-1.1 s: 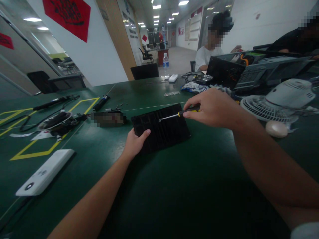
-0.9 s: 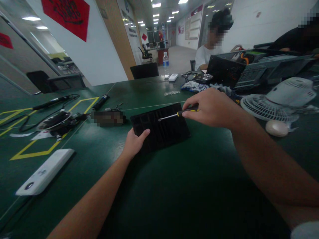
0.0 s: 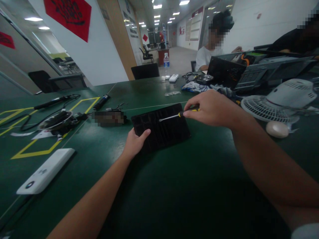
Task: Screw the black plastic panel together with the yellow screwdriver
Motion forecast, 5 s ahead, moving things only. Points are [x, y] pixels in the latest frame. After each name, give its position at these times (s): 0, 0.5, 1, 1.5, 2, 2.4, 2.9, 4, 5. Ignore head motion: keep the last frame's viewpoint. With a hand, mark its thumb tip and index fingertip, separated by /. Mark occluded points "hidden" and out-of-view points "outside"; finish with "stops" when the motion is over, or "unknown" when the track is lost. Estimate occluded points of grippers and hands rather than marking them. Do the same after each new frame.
yellow and black screwdriver: [181, 114] [181, 115] [180, 121] [183, 110] [180, 114] [179, 114] stops
right hand: [185, 113]/[186, 113] [184, 114]/[185, 114] [182, 122]/[187, 119] [189, 111]/[188, 107] [185, 114]/[183, 111] [185, 115]/[183, 112] [184, 114]/[189, 118] [186, 116]/[183, 112] [183, 116]/[185, 116]

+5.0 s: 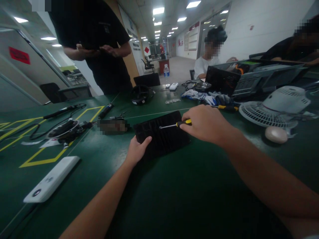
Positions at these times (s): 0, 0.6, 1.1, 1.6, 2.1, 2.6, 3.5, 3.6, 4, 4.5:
right hand: [182, 124]/[185, 124] [191, 122]/[189, 120] [184, 121]/[187, 121] [185, 121]/[181, 118] [185, 122]/[183, 119] [187, 121]/[183, 118] [184, 119]/[179, 120] [184, 119]/[180, 120] [184, 120]/[179, 120] [183, 124]/[183, 122]

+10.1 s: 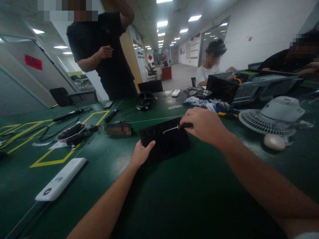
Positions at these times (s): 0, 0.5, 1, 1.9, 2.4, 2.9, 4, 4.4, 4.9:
right hand: [185, 126]/[182, 126] [186, 126]/[182, 126] [185, 128]/[184, 127] [185, 128]/[184, 127] [184, 128]/[184, 127] [186, 132]/[188, 130] [187, 128]/[186, 127] [187, 130]/[184, 127] [189, 130]/[188, 128]

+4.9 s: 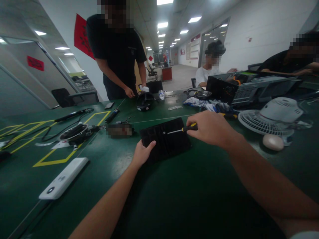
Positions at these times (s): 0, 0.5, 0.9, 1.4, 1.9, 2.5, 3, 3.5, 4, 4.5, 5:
right hand: [189, 130]/[188, 128] [186, 127]/[183, 126] [187, 128]/[183, 127] [188, 128]/[183, 128] [185, 130]/[188, 130] [187, 126]/[183, 126] [188, 124]/[182, 127] [185, 131]/[187, 130] [188, 123]/[188, 126] [194, 126]/[188, 124] [190, 126]/[185, 125]

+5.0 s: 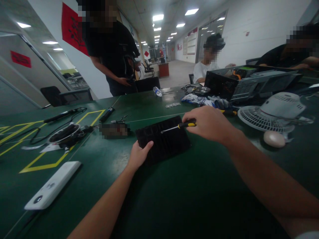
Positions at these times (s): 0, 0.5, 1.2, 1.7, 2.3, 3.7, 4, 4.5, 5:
right hand: [189, 126]/[184, 124] [187, 127]/[182, 125] [185, 130]/[186, 128] [187, 125]/[190, 124] [187, 128]/[182, 124] [184, 128]/[180, 125] [185, 130]/[190, 133] [191, 127]/[191, 126] [187, 127]/[185, 126]

